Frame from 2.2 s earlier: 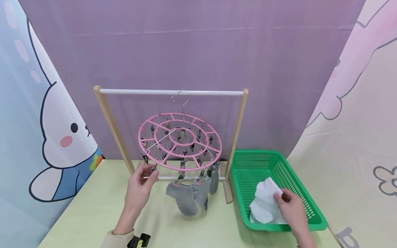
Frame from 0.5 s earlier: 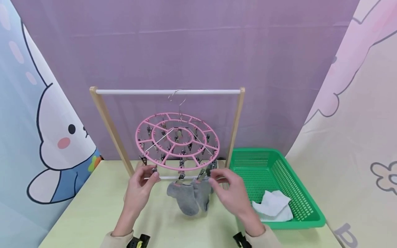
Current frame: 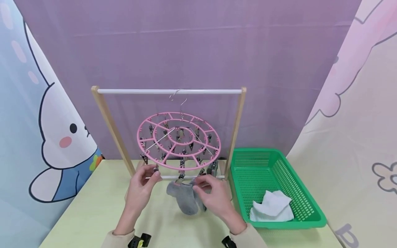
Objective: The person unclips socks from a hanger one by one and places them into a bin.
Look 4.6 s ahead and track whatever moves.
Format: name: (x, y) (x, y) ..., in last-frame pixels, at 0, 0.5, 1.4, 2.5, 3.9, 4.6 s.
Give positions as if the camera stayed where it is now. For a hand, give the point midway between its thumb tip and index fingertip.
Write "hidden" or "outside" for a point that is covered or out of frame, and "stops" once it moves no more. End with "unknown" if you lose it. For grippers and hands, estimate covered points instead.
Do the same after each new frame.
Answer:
gray sock: (184, 197) (184, 198) (191, 201) (186, 203) (218, 199) (250, 184)
left hand: (157, 170) (159, 171) (176, 176) (181, 182) (168, 176) (161, 172)
right hand: (192, 185) (186, 190) (188, 188) (187, 192) (220, 184) (255, 170)

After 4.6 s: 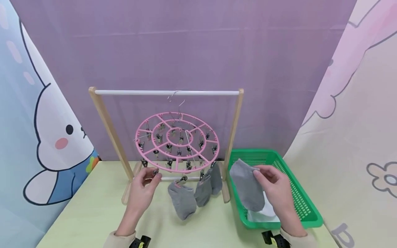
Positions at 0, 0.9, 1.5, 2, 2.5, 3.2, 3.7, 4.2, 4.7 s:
gray sock: (247, 185) (260, 198) (261, 206) stops
gray sock: (182, 200) (182, 200) (182, 200) (182, 200) (182, 200) (173, 198) (179, 199) (183, 202) (187, 204)
left hand: (158, 173) (156, 173) (157, 173) (157, 173) (157, 172) (157, 173) (157, 173) (153, 173) (175, 177)
right hand: (252, 170) (273, 186) (272, 186) (236, 177) (206, 182) (184, 189) (182, 193) (184, 193) (186, 192)

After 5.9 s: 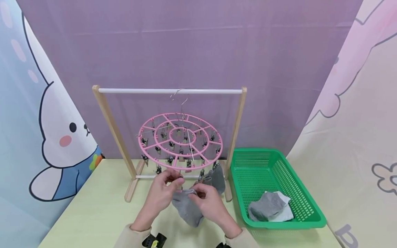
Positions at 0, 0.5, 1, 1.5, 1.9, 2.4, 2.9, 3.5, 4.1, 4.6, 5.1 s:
gray sock: (187, 207) (195, 209) (214, 200) (234, 189) (248, 182) (262, 188) (262, 197) (262, 204) (252, 211) stops
left hand: (182, 179) (177, 176) (170, 174) (164, 172) (160, 170) stops
right hand: (186, 195) (194, 198) (216, 189) (239, 177) (254, 172) (262, 176) (279, 189) (280, 191) (235, 183) (204, 188) (193, 188)

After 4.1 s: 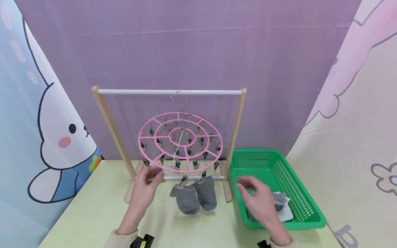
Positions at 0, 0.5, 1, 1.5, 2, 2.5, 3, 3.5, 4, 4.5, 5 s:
gray sock: (186, 199) (186, 199) (186, 199) (184, 200) (189, 204) (192, 205) (192, 206) (200, 209) (220, 198) (244, 182) (260, 195)
left hand: (161, 171) (161, 172) (161, 173) (157, 171) (178, 178) (184, 181) (183, 183) (177, 179) (170, 177) (166, 176) (165, 176)
right hand: (236, 183) (205, 188) (193, 189) (186, 191) (187, 191) (188, 190) (187, 193) (198, 196) (221, 182) (248, 168) (269, 177)

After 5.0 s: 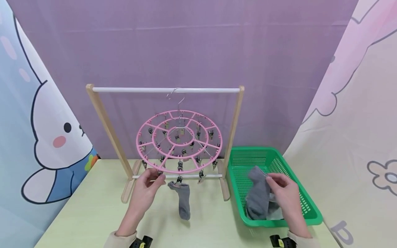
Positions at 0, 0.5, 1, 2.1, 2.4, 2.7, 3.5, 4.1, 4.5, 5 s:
gray sock: (258, 194) (262, 203) (264, 207) stops
gray sock: (183, 199) (183, 199) (183, 199) (187, 201) (186, 201) (189, 203) (187, 208) (188, 213) (201, 211) (224, 199)
left hand: (163, 175) (163, 175) (163, 174) (163, 175) (158, 175) (167, 184) (183, 184) (181, 180) (177, 179) (170, 178)
right hand: (267, 176) (281, 189) (259, 178) (189, 187) (188, 188) (187, 188) (184, 191) (185, 198) (199, 197) (225, 183)

